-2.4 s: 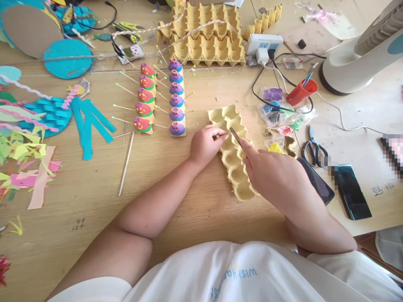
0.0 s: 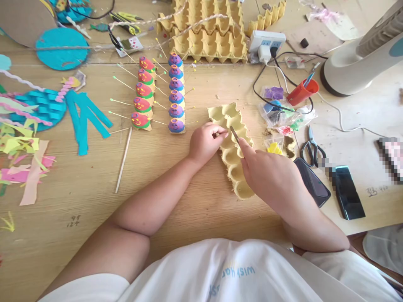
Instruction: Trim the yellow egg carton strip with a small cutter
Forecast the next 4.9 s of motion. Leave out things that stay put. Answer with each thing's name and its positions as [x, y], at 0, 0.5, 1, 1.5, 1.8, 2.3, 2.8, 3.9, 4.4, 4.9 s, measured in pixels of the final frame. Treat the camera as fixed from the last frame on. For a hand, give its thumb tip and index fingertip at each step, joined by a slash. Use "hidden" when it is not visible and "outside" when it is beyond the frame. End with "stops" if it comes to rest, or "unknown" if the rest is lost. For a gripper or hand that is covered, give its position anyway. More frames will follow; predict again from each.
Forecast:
small utility cutter: [236, 136] [234, 133] [235, 135] [237, 139] [236, 137] [236, 136] [252, 147] [234, 133] [232, 132] [234, 136]
right hand: [248, 160]/[242, 139] [245, 158]/[241, 136] [249, 161]/[241, 138] [248, 162]/[242, 141] [247, 160]/[241, 140] [247, 160]/[242, 139] [259, 158]/[254, 133] [245, 158]/[240, 136] [239, 158]/[239, 136] [240, 159]/[239, 138]

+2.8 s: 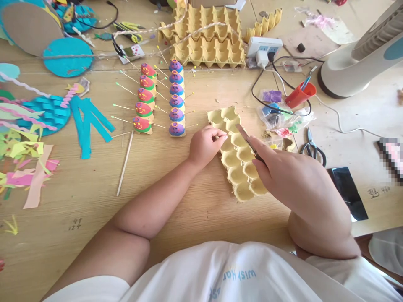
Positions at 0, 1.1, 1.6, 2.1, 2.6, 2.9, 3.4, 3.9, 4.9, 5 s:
small utility cutter: [252, 148] [233, 135] [231, 134] [234, 139] [233, 135] [231, 132] [233, 134] [234, 138] stops
right hand: [259, 159]/[254, 135] [244, 160]/[240, 138] [239, 159]/[239, 138] [240, 161]/[238, 140] [241, 162]/[239, 140] [240, 158]/[239, 137] [240, 156]/[238, 136] [240, 161]/[237, 140] [242, 165]/[237, 140] [242, 164]/[238, 140]

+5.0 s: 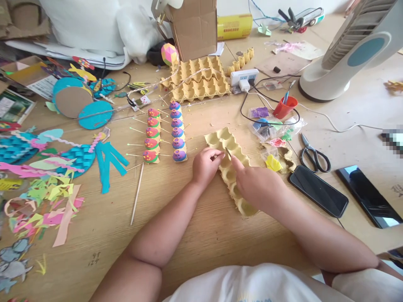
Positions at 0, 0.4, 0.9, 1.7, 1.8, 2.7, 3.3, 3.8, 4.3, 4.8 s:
right hand: [241, 178]/[234, 156] [239, 172]/[234, 154] [238, 172]/[234, 154] [241, 174]/[235, 156] [240, 174]/[235, 156] [251, 174]/[242, 153] [247, 175]/[239, 155] [243, 175]/[238, 156] [243, 175]/[237, 155] [242, 174]/[236, 153]

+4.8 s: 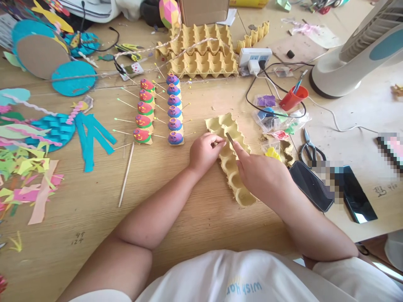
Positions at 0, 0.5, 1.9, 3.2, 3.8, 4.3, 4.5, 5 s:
small utility cutter: [231, 141] [231, 139] [235, 146] [234, 144] [231, 141] [236, 147] [235, 145] [241, 149]

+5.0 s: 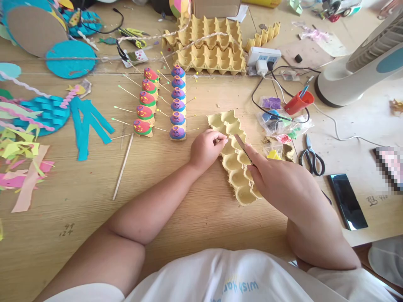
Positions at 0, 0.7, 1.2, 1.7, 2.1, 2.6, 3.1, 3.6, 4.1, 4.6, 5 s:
small utility cutter: [244, 148] [236, 142] [234, 140] [237, 143] [238, 144] [236, 143] [236, 142] [234, 139] [234, 137] [237, 145] [235, 137]
right hand: [252, 166]/[247, 143] [247, 165]/[243, 143] [248, 167]/[245, 145] [248, 168]/[243, 146] [250, 167]/[245, 144] [248, 167]/[243, 145] [244, 167]/[241, 144] stops

